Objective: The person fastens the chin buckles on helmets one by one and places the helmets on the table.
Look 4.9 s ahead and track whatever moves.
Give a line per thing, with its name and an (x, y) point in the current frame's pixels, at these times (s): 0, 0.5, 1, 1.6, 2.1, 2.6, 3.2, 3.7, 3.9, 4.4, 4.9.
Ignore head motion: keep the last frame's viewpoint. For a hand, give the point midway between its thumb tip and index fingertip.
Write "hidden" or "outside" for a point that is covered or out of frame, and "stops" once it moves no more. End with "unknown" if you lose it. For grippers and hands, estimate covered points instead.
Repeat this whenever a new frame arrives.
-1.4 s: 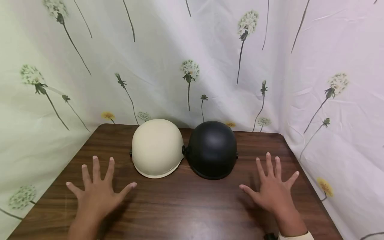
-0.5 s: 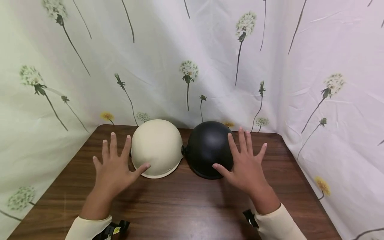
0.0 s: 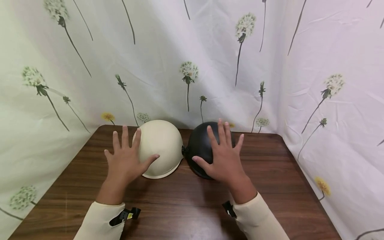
left hand: (140, 141) (143, 141) (144, 141) (143, 141) (144, 142) (144, 142) (136, 142) (130, 140) (128, 140) (127, 142) (138, 138)
right hand: (193, 142) (168, 141) (161, 140) (161, 142) (159, 145) (160, 145) (154, 144) stops

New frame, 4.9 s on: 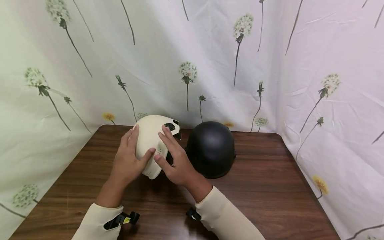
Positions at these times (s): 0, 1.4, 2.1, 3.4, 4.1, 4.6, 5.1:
cream helmet: (155, 145) (151, 145) (149, 149) (149, 153) (148, 153) (151, 152) (152, 153)
left hand: (138, 138) (131, 141) (119, 151) (117, 161) (115, 146) (126, 143) (129, 142)
right hand: (150, 143) (152, 153) (152, 158) (162, 155) (167, 150) (174, 150) (173, 154)

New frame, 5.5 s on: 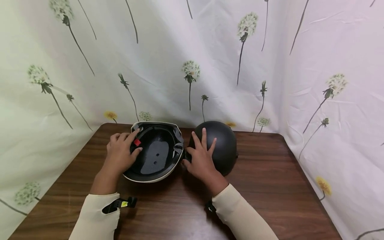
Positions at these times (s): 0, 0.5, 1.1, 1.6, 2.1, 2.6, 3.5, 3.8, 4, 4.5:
left hand: (132, 139) (131, 139) (135, 140) (134, 141) (132, 140) (132, 140) (129, 139) (127, 135) stops
right hand: (176, 155) (180, 150) (184, 142) (184, 141) (201, 135) (213, 133) (216, 132) (214, 135) (208, 140) (199, 143)

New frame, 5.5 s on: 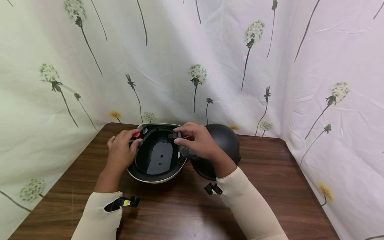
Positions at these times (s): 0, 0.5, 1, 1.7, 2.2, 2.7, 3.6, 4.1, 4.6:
left hand: (132, 135) (133, 136) (134, 137) (134, 137) (135, 139) (136, 141) stops
right hand: (167, 137) (155, 134) (147, 136) (141, 138) (139, 140) (138, 142) (140, 142) (147, 140) (156, 139)

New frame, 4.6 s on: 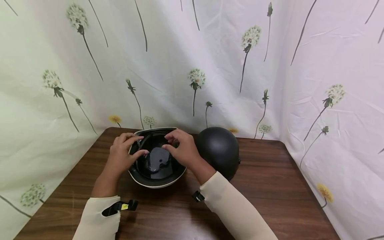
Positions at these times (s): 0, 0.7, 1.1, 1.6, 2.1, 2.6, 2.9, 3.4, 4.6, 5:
cream helmet: (158, 157) (157, 155) (163, 156) (173, 158) stops
left hand: (137, 145) (135, 146) (142, 151) (150, 155) (150, 154) (144, 142) (150, 135) (159, 126) stops
right hand: (156, 142) (166, 144) (161, 142) (157, 141) (156, 140) (155, 140) (157, 139) (161, 134) (170, 142) (173, 145)

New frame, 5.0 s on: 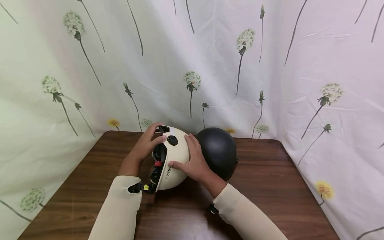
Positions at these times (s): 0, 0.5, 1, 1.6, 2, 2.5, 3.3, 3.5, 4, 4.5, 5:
cream helmet: (171, 158) (168, 159) (162, 159) (160, 160) (161, 158) (161, 159) (159, 159) stops
left hand: (157, 130) (149, 130) (137, 132) (136, 132) (135, 132) (134, 133) (132, 135) (129, 136) (126, 142) (131, 140) (137, 140)
right hand: (170, 147) (166, 152) (163, 154) (162, 155) (164, 154) (163, 154) (164, 153) (162, 154) (161, 154) (163, 154) (165, 154)

